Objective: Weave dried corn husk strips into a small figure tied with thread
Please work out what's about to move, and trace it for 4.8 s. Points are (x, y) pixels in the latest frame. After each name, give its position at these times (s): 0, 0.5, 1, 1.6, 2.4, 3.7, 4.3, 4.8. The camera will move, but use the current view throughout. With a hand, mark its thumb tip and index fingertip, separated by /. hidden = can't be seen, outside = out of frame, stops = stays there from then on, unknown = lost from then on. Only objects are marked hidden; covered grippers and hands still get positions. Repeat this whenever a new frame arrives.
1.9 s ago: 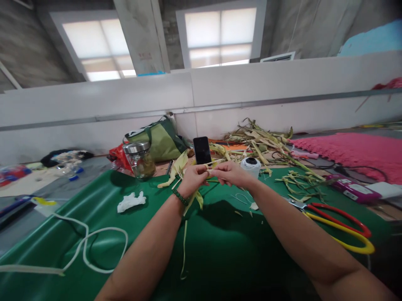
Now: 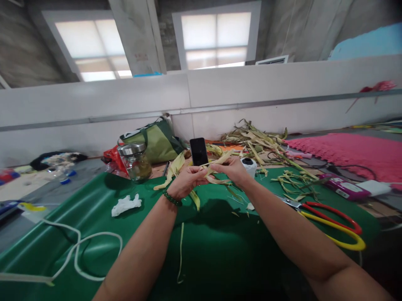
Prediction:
right hand: (209, 166)/(211, 168) (210, 177)/(209, 174) (207, 173)/(208, 175) (210, 162)/(216, 178) (211, 166)/(212, 170) (208, 173)/(209, 178) (209, 175)/(210, 180) (206, 171)/(208, 174)

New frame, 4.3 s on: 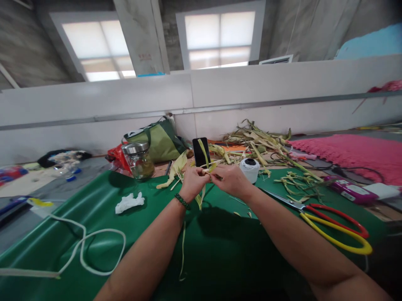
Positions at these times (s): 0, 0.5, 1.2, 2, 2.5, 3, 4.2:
left hand: (207, 176)/(205, 181) (209, 172)/(206, 178) (204, 173)/(206, 176) (215, 183)/(214, 189) (219, 175)/(213, 172) (224, 188)/(220, 192) (220, 171)/(216, 178)
right hand: (212, 174)/(212, 179) (208, 170)/(211, 174) (210, 169)/(207, 170) (217, 162)/(214, 165) (223, 151)/(226, 148) (211, 166)/(211, 170) (216, 165)/(218, 172)

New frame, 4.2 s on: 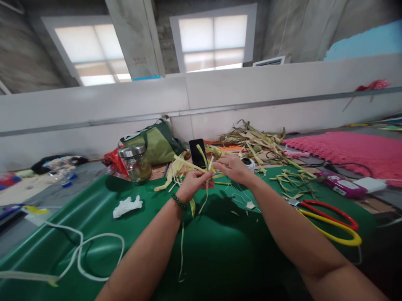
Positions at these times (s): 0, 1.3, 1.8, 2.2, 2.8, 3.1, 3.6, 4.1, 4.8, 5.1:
left hand: (217, 171)/(213, 179) (220, 184)/(214, 167) (221, 184)/(219, 168) (217, 175)/(215, 172) (215, 173)/(214, 176) (214, 173)/(208, 174) (214, 174)/(211, 174) (218, 174)/(217, 181) (217, 174)/(214, 175) (214, 169)/(211, 173)
right hand: (212, 166)/(215, 172) (210, 177)/(216, 179) (214, 172)/(215, 169) (210, 166)/(215, 171) (208, 168)/(215, 173) (211, 176)/(215, 178) (206, 173)/(207, 170) (206, 168)/(205, 173) (211, 161)/(223, 170) (211, 162)/(224, 170)

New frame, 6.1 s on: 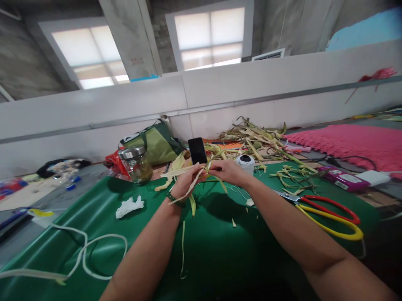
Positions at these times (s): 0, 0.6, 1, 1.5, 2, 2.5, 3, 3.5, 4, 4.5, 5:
left hand: (202, 164)/(205, 166) (209, 165)/(214, 167) (207, 161)/(210, 167) (213, 171)/(210, 169) (211, 169)/(206, 171) (209, 168)/(205, 170) (203, 162)/(204, 160) (195, 160)/(200, 161) (210, 167)/(209, 172) (211, 168)/(209, 174) unknown
right hand: (210, 171)/(210, 174) (209, 171)/(210, 172) (211, 170)/(209, 170) (208, 166)/(212, 169) (207, 166)/(210, 170) (207, 171)/(211, 174) (207, 163)/(211, 168) (214, 162)/(211, 164) (210, 170)/(209, 174) (208, 172)/(208, 175) (204, 172)/(206, 174)

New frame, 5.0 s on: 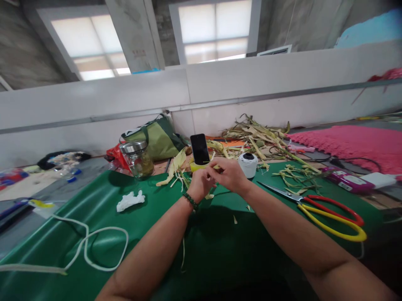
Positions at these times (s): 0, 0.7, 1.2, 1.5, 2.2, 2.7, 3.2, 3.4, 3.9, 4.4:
woven corn husk strips: (210, 170) (207, 160) (205, 160) (205, 165) (212, 166) (206, 162) (207, 164) (206, 163) (211, 166) (208, 167)
right hand: (207, 169)/(209, 171) (210, 159)/(213, 162) (211, 161)/(209, 162) (198, 180)/(199, 183) (212, 161)/(217, 166) (211, 165)/(209, 167) (210, 164)/(207, 166) (209, 165)/(207, 169) (214, 155)/(213, 158) (213, 169)/(218, 173)

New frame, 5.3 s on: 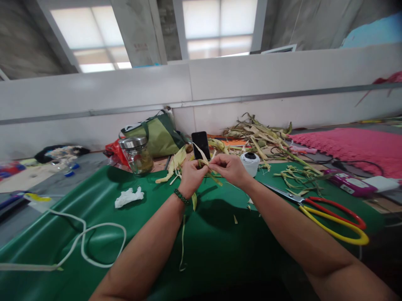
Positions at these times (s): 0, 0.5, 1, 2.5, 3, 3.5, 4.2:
woven corn husk strips: (207, 164) (208, 165) (220, 171) (205, 162) (201, 159) (209, 163) (213, 165)
left hand: (209, 167)/(210, 171) (210, 173)/(208, 180) (226, 181)/(221, 187) (212, 160)/(208, 162) (203, 154)/(200, 158) (214, 161)/(212, 165) (226, 176)/(220, 182)
right hand: (209, 165)/(210, 168) (207, 164)/(206, 164) (219, 151)/(216, 156) (210, 163)/(220, 173) (214, 183)/(222, 189) (211, 155)/(219, 165) (211, 160)/(218, 168)

